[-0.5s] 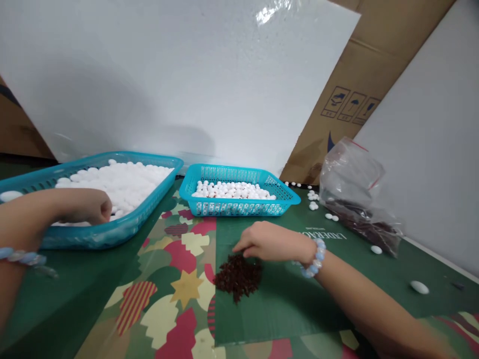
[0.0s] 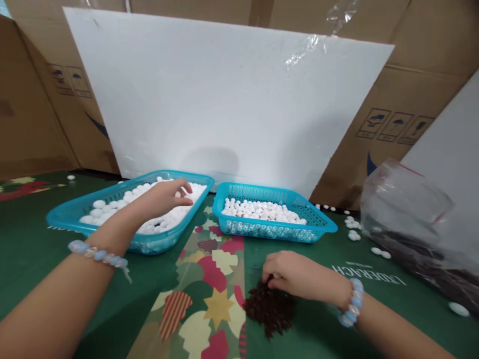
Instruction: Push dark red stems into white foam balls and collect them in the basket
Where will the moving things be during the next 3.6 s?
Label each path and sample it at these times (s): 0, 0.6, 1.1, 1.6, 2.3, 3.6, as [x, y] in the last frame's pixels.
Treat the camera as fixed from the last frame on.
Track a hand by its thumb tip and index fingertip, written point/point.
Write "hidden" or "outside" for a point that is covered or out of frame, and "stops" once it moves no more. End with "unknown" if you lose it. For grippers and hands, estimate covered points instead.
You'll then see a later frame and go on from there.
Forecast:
white foam ball: hidden [277, 267] [282, 259] [303, 251] [321, 253] [325, 251]
white foam ball: hidden [283, 267] [293, 259] [317, 252] [339, 256] [341, 258]
white foam ball: hidden [218, 198] [234, 213] [252, 235] [270, 241] [282, 250]
white foam ball: hidden hidden [219, 210] [234, 227] [246, 234] [256, 249]
left hand: [192, 200]/[187, 198] [223, 194]/[224, 195] [242, 216]/[236, 217] [259, 240]/[260, 230] [275, 243]/[276, 243] [288, 249]/[280, 252]
right hand: [270, 283]/[263, 288] [273, 276]/[271, 281] [273, 281]/[270, 278] [286, 267]/[291, 263] [298, 270]/[304, 260] [296, 250]/[312, 270]

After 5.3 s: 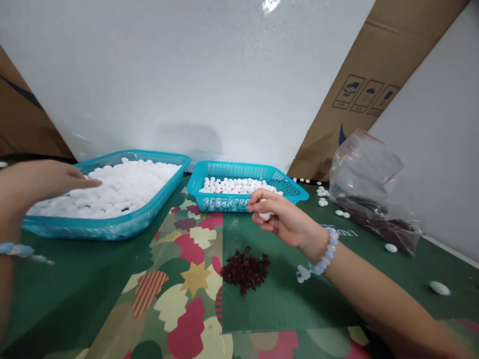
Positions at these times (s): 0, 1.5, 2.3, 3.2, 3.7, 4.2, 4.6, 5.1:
white foam ball: hidden hidden hidden [274, 231] [282, 212] [284, 216] [281, 227] [276, 240]
white foam ball: [265, 213] [258, 226] [259, 219] [295, 211] [313, 221] [319, 229] [310, 231] [318, 246]
white foam ball: hidden hidden hidden [232, 209] [252, 227] [256, 237] [254, 241] [260, 252]
white foam ball: hidden hidden hidden [203, 207] [223, 225] [224, 235] [225, 237] [224, 248]
left hand: [102, 180]/[82, 186] [102, 211]/[109, 220] [119, 162]/[117, 171] [236, 207]/[243, 206] [260, 221]/[258, 224] [266, 234]/[260, 234] [267, 234]/[252, 243] [267, 259]/[261, 262]
right hand: [251, 208]/[255, 204] [241, 236]/[247, 242] [242, 237]/[246, 233] [268, 227]/[272, 204] [285, 248]/[297, 226] [290, 258]/[303, 232] [281, 264]/[284, 242] [279, 289]/[290, 273]

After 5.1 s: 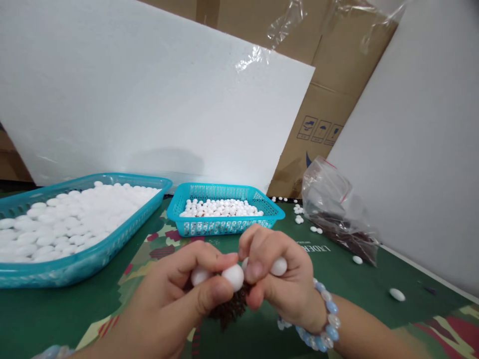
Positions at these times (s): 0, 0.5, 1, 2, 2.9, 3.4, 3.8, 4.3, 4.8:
white foam ball: [278, 266] [284, 271] [271, 266] [265, 252] hidden hidden hidden hidden hidden
white foam ball: [233, 277] [238, 289] [232, 279] [285, 255] [282, 260] [280, 260] [277, 263] [284, 277] [288, 286]
white foam ball: [201, 276] [211, 286] [205, 278] [223, 259] [230, 261] [231, 268] [233, 276] [231, 279] [232, 285]
white foam ball: hidden hidden hidden [194, 266] [202, 267] [203, 270] [208, 275] [205, 279] [206, 287]
left hand: [238, 283]/[234, 287] [250, 292]/[244, 290] [239, 283]/[235, 282] [226, 257]/[229, 244] [234, 261]/[238, 250] [236, 267]/[237, 259] [238, 277]/[241, 269] [235, 279]/[238, 272] [230, 282]/[238, 272]
right hand: [246, 310]/[259, 294] [244, 302]/[262, 299] [241, 289]/[232, 275] [247, 280]/[258, 249] [240, 273]/[248, 272] [240, 277]/[251, 273] [236, 270]/[246, 269] [243, 278]/[253, 295] [251, 275]/[265, 315]

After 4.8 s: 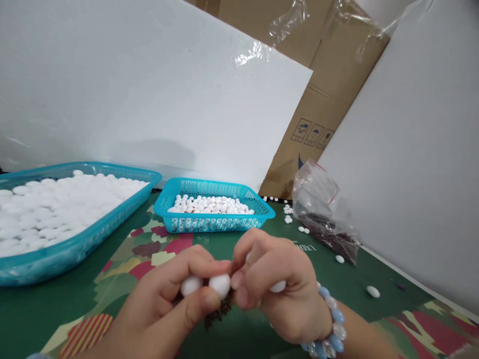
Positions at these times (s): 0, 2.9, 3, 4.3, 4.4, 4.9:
white foam ball: [191, 287] hidden hidden [199, 207] [204, 211] [210, 217]
white foam ball: hidden [37, 182] [65, 168] [172, 203] [176, 207] [181, 212]
left hand: [217, 282]/[227, 272] [90, 193]/[65, 198] [110, 177]/[96, 178] [206, 208]/[209, 204] [208, 212]/[211, 207] [213, 217]/[214, 212]
right hand: [239, 275]/[253, 317] [212, 293]/[208, 291] [212, 287]/[210, 289] [221, 220]/[221, 219] [222, 220]/[225, 218] [221, 219]/[222, 221]

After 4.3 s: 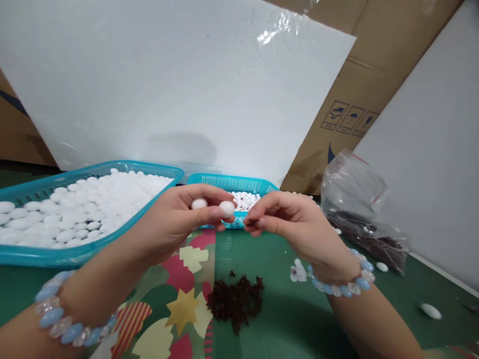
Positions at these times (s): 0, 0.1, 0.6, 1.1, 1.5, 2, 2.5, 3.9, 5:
white foam ball: [227, 209] [232, 214] [239, 221] [246, 228] [245, 228] [243, 229] [246, 239] hidden hidden
white foam ball: [199, 205] [204, 209] [209, 215] [216, 224] [213, 224] [210, 224] [214, 239] hidden hidden
dark red stem: [249, 222] [252, 221] [251, 225] [255, 232] [255, 233] [255, 234] hidden hidden hidden
left hand: [234, 210]/[237, 207] [236, 215]/[239, 209] [243, 221]/[243, 216] [246, 235]/[250, 238] [254, 243]/[262, 258] [241, 232]/[253, 223] [244, 245]/[245, 255] outside [108, 214]/[102, 214]
right hand: [250, 223]/[253, 224] [252, 224]/[258, 224] [251, 223]/[253, 226] [255, 223]/[260, 237] [257, 224]/[261, 234] [251, 236]/[264, 234] [242, 233]/[260, 244] [255, 244]/[240, 240] [249, 279]/[249, 288]

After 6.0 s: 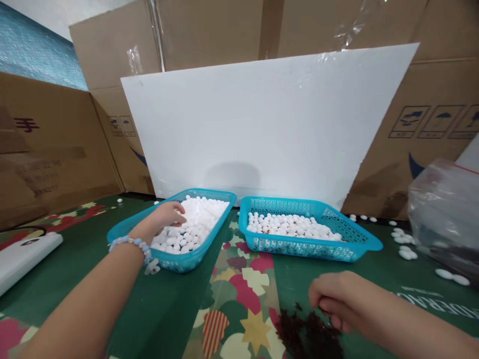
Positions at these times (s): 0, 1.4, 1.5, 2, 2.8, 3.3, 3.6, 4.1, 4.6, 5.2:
white foam ball: hidden [275, 228] [278, 234] [286, 245] [278, 261] [277, 273] [267, 238] [240, 221] hidden hidden
white foam ball: hidden [295, 233] [299, 239] [316, 253] [315, 264] [317, 269] hidden hidden hidden hidden
white foam ball: hidden [294, 254] [300, 260] [316, 276] hidden hidden [293, 259] [257, 225] [252, 227] [248, 221]
white foam ball: hidden [284, 259] [290, 266] [305, 279] hidden hidden hidden [251, 237] [252, 240] hidden
left hand: [190, 212]/[189, 214] [302, 235]/[287, 235] [306, 240]/[291, 239] [322, 259]/[301, 252] [319, 277]/[294, 279] [320, 278]/[294, 299] [302, 245]/[278, 250] [258, 210]/[254, 217] [247, 214]/[251, 223] [244, 218]/[250, 219]

